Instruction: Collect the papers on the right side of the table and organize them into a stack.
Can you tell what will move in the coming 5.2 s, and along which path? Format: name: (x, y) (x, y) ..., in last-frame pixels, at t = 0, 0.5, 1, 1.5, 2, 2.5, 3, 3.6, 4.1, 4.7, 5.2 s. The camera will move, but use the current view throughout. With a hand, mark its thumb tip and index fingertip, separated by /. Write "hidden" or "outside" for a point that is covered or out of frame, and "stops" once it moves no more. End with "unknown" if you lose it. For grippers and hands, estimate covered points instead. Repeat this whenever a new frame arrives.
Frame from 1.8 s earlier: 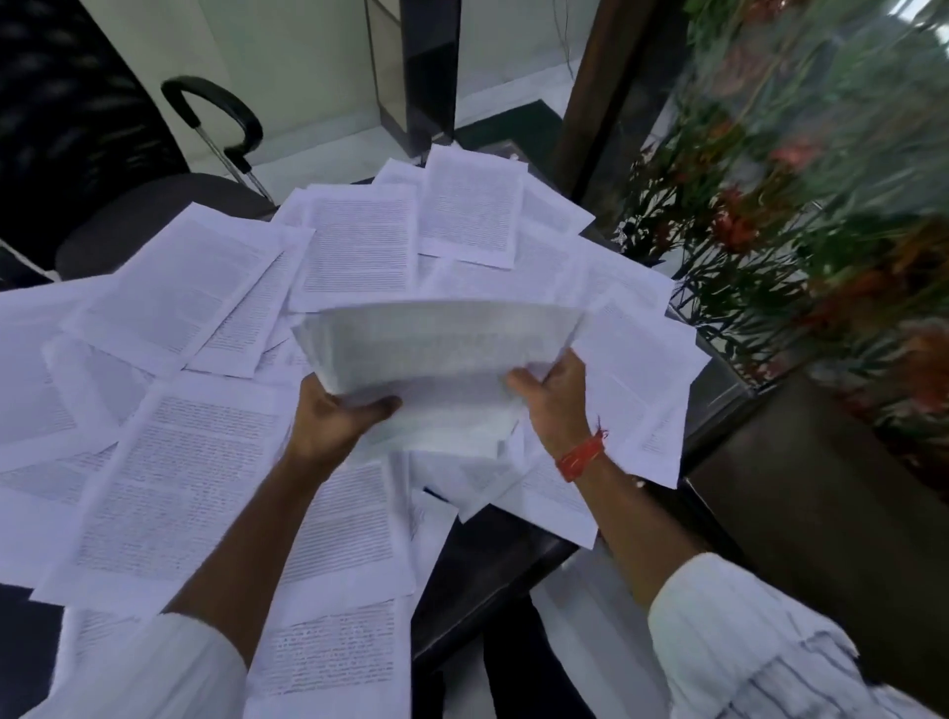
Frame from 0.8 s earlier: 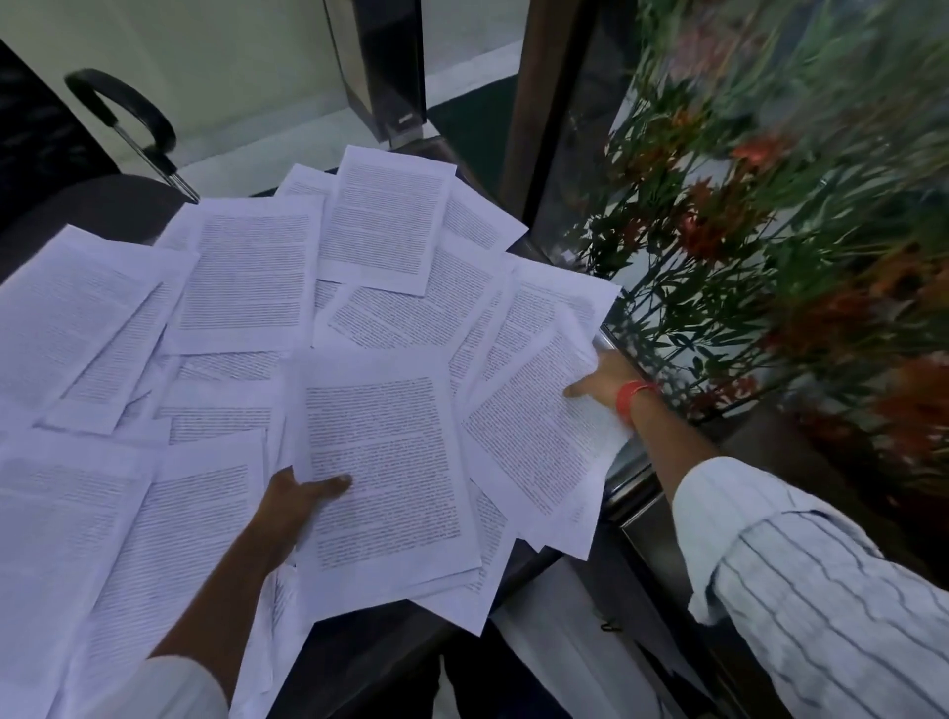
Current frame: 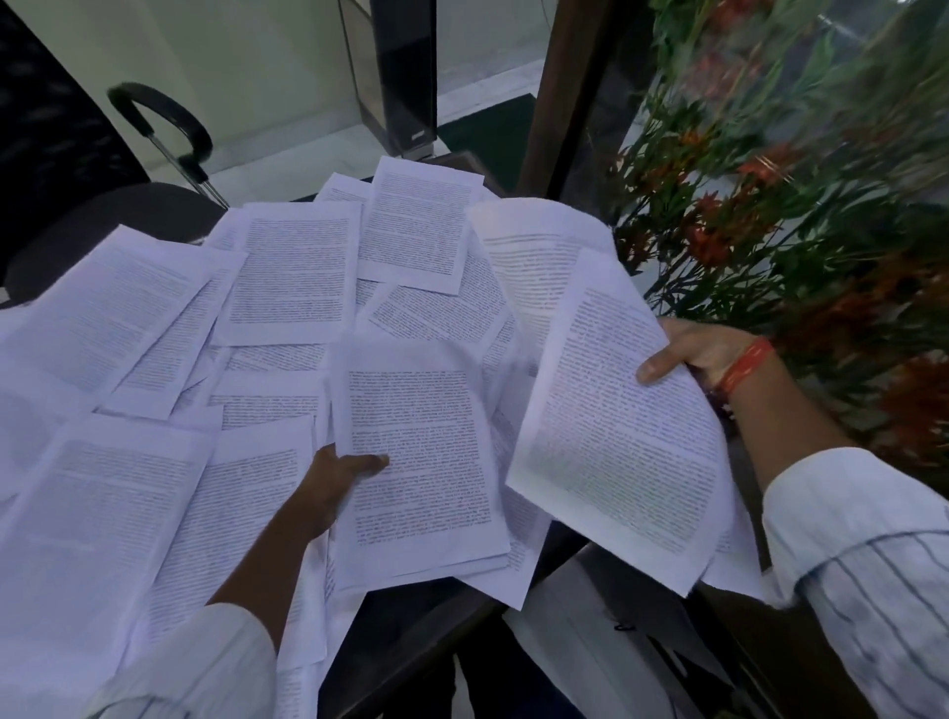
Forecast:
stack of printed papers: (420, 460) (353, 567) (353, 481) (365, 483) (416, 470) (395, 452) (335, 396) (339, 401) (342, 403) (342, 410) (282, 496)
few loose printed sheets: (615, 415) (459, 484) (448, 476) (428, 479) hidden hidden hidden hidden hidden hidden hidden
left hand: (389, 462)/(390, 441) (349, 483)/(353, 482) (343, 466)/(343, 463) (325, 461)/(332, 468) (361, 482)/(353, 459) (328, 481)/(329, 454) (274, 477)/(275, 437) (229, 481)/(210, 447) (260, 463)/(238, 420) (268, 461)/(253, 435) (172, 565)/(162, 543)
right hand: (644, 392)/(598, 360) (485, 428)/(449, 405) (438, 449)/(447, 408) (395, 413)/(394, 393) (465, 407)/(515, 384) (462, 392)/(463, 388) (388, 406)/(406, 359) (363, 424)/(358, 393) (364, 423)/(376, 372) (388, 420)/(386, 384) (275, 495)/(273, 468)

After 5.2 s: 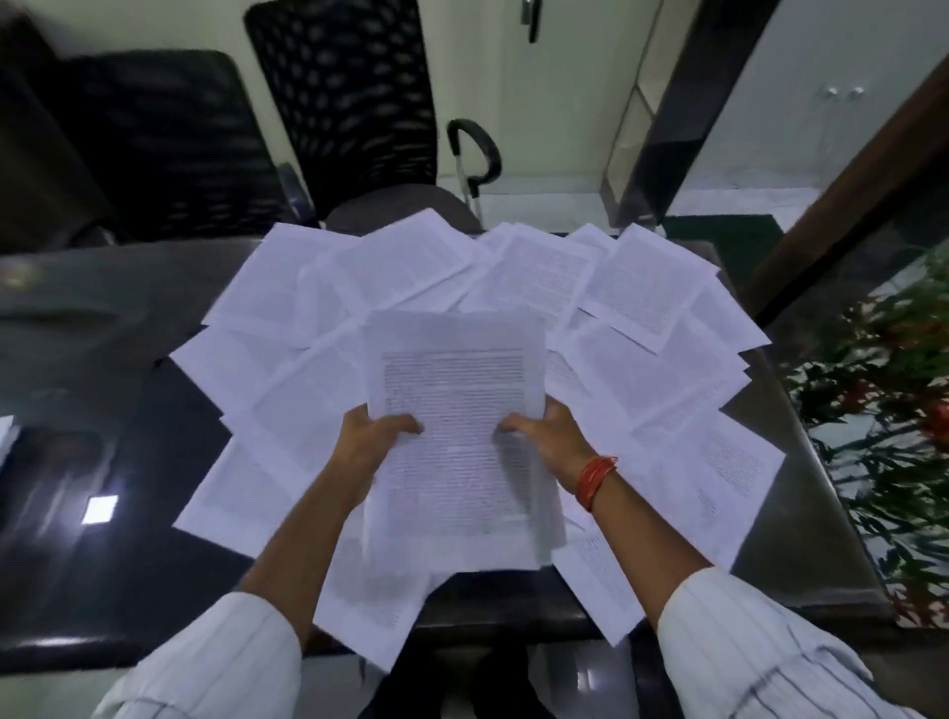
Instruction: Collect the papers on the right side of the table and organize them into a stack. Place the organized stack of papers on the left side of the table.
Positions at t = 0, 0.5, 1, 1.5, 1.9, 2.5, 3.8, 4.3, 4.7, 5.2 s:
stack of printed papers: (457, 440) (125, 498) outside outside outside stops
stack of printed papers: hidden hidden hidden hidden (245, 454) (330, 441) (296, 445) (269, 426) (266, 482) (287, 457)
left hand: (421, 431)/(421, 414) outside/(11, 564) outside outside (25, 469)/(42, 439) (312, 406)/(289, 363) (286, 456)/(302, 435) (255, 427)/(272, 408) (270, 488)/(249, 434) (275, 469)/(289, 460)
right hand: (499, 424)/(501, 406) (61, 552)/(90, 504) outside outside (153, 476)/(204, 452) (409, 432)/(491, 452) (343, 451)/(366, 437) (338, 432)/(373, 427) (302, 498)/(375, 499) (356, 479)/(390, 456)

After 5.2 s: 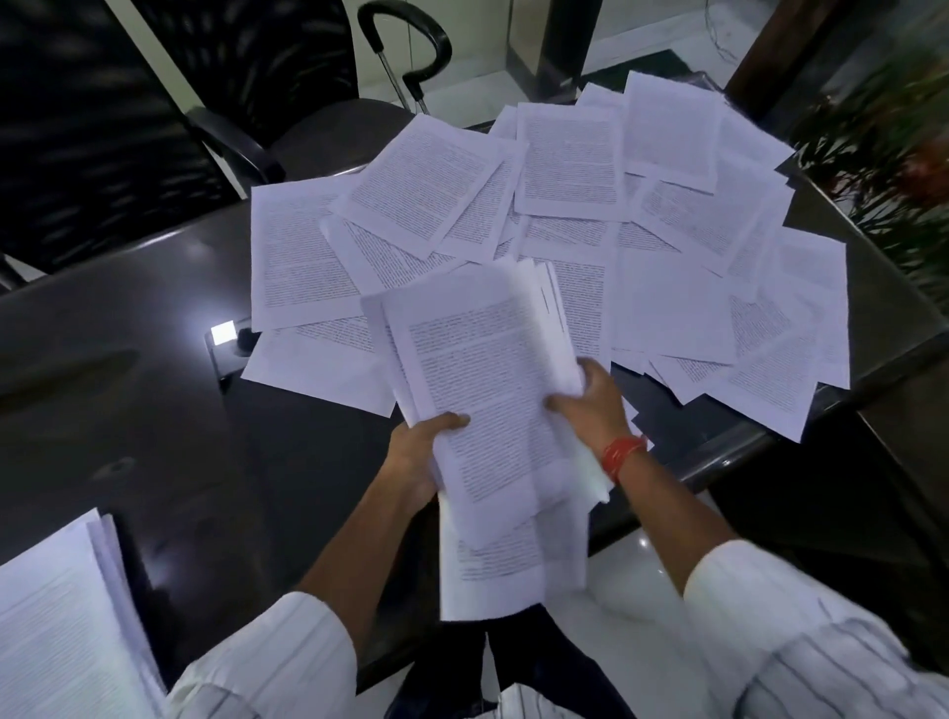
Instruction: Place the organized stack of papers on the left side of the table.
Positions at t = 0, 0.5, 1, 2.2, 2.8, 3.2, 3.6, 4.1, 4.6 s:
stack of printed papers: (489, 408) (522, 416) (481, 431) (254, 466) (265, 461) (280, 446) (194, 538) outside outside
left hand: (476, 426)/(463, 417) (516, 422)/(465, 408) (450, 444)/(442, 434) (218, 471)/(204, 431) (231, 487)/(227, 464) (247, 505)/(238, 479) (164, 557)/(143, 551) outside (235, 452)/(220, 432)
right hand: (544, 404)/(559, 371) (534, 423)/(588, 369) (493, 428)/(496, 407) (354, 435)/(350, 402) (355, 441)/(341, 420) (347, 463)/(345, 438) (277, 517)/(283, 494) (102, 679)/(125, 633) (359, 413)/(386, 384)

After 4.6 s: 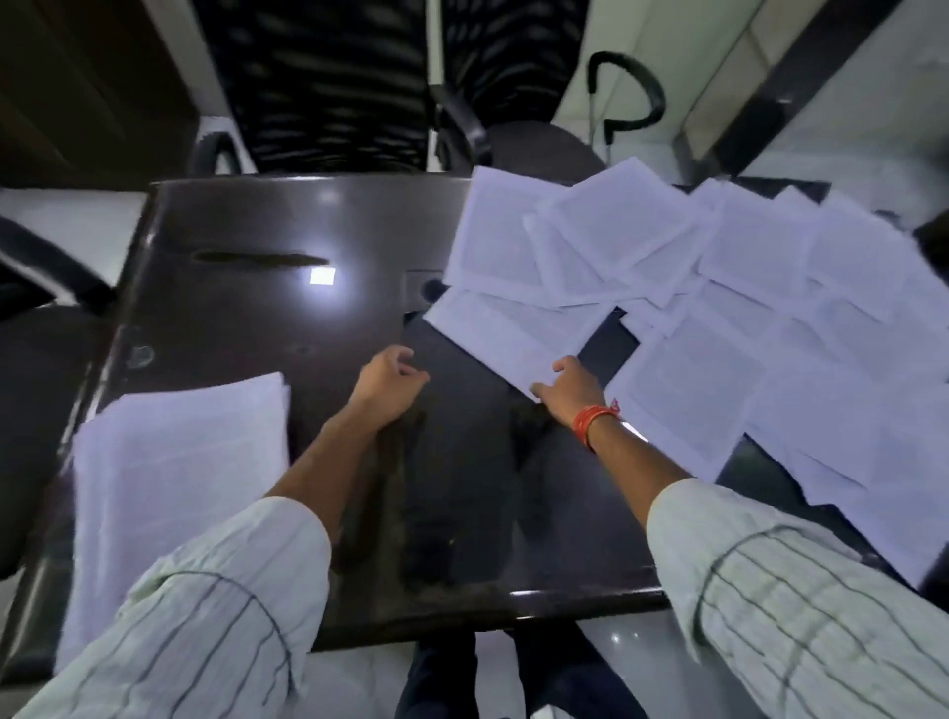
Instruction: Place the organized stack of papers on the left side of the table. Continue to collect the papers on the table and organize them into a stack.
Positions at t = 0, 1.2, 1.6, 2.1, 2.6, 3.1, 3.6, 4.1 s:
stack of printed papers: (690, 388) (680, 424) (663, 420) (640, 458) (623, 467) (639, 474) (675, 472) (709, 463)
mostly blank paper sheet: (819, 408) (819, 408) (779, 403) (791, 430) (786, 393) (689, 411) (714, 451) hidden
left hand: (426, 376)/(411, 354) (677, 389)/(658, 388) (648, 397)/(655, 387) (632, 433)/(625, 428) (617, 437)/(613, 430) (640, 383)/(642, 407) (659, 408)/(657, 424) (713, 423)/(696, 423)
right hand: (531, 387)/(555, 372) (760, 373)/(781, 371) (728, 418)/(780, 413) (820, 500)/(830, 494) (860, 457)/(872, 441) (665, 486)/(683, 462) (734, 477)/(752, 453) (816, 372)/(838, 364)

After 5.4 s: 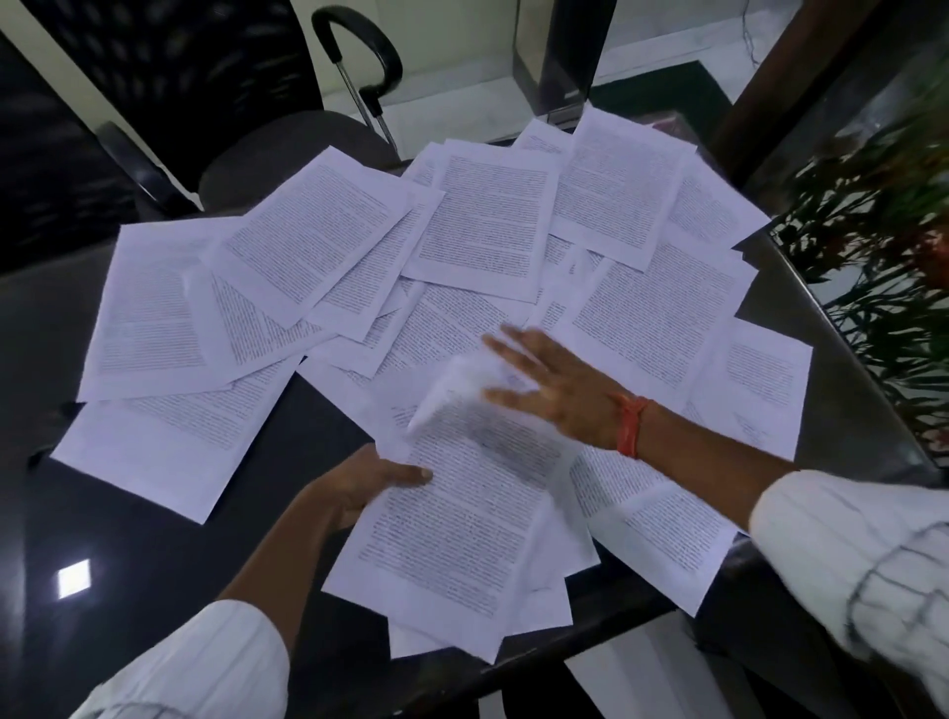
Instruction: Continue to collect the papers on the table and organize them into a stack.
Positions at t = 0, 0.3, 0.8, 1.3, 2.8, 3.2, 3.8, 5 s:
stack of printed papers: (460, 541) (449, 488) (422, 380) (382, 464) (198, 472) (215, 477) (255, 550) (313, 571)
printed paper sheet: (307, 234) (307, 234) (307, 234) (307, 234) (307, 234) (300, 235) (263, 339) hidden
left hand: (441, 484)/(438, 460) (420, 471)/(427, 450) (360, 417)/(365, 386) (344, 488)/(323, 438) (164, 501)/(178, 483) (177, 502)/(184, 483) (214, 575)/(226, 551) (260, 611)/(279, 585)
right hand: (537, 381)/(484, 386) (511, 434)/(577, 398) (502, 402)/(508, 333) (443, 470)/(456, 432) (329, 343)/(339, 295) (305, 335)/(329, 312) (351, 394)/(332, 381) (396, 490)/(389, 486)

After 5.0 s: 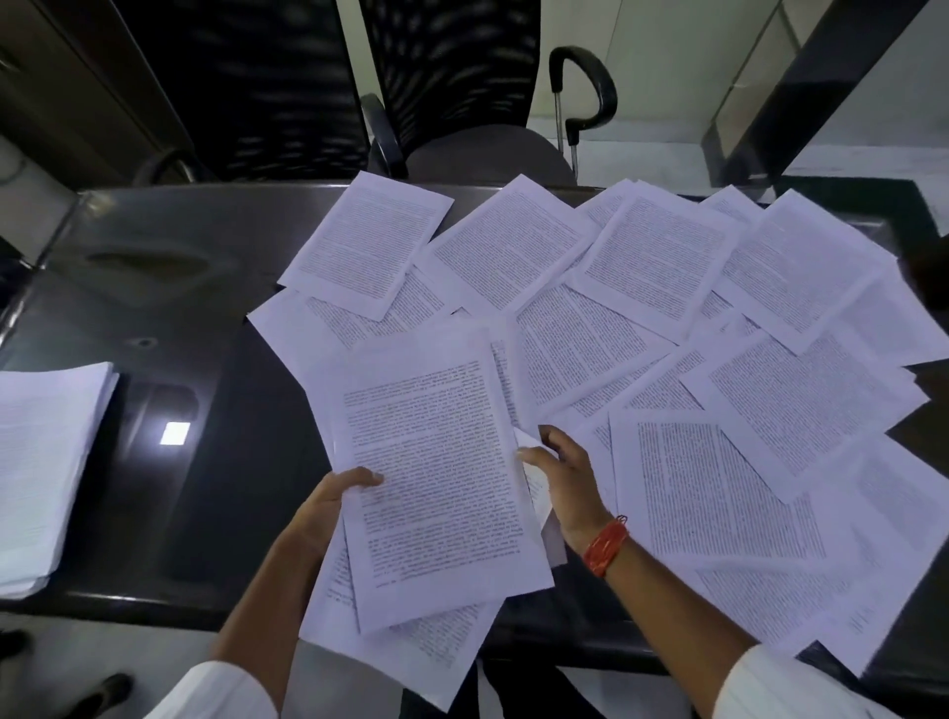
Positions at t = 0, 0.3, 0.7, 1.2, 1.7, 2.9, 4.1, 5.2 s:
stack of printed papers: (433, 477) (442, 454) (453, 471) (443, 482) (427, 520) (408, 341) (196, 277) (368, 320)
printed paper sheet: hidden hidden (562, 443) (568, 477) (534, 401) hidden hidden hidden
left hand: (388, 486)/(398, 478) (408, 469)/(405, 441) (416, 483)/(412, 442) (400, 507)/(407, 479) (385, 509)/(398, 487) (375, 364)/(371, 321) (192, 308)/(186, 299) (349, 316)/(344, 273)
right hand: (519, 444)/(514, 439) (532, 420)/(532, 415) (556, 412)/(566, 401) (615, 367)/(619, 354) (576, 269)/(580, 260) (472, 379)/(486, 360) (334, 317)/(370, 283) (383, 325)/(424, 342)

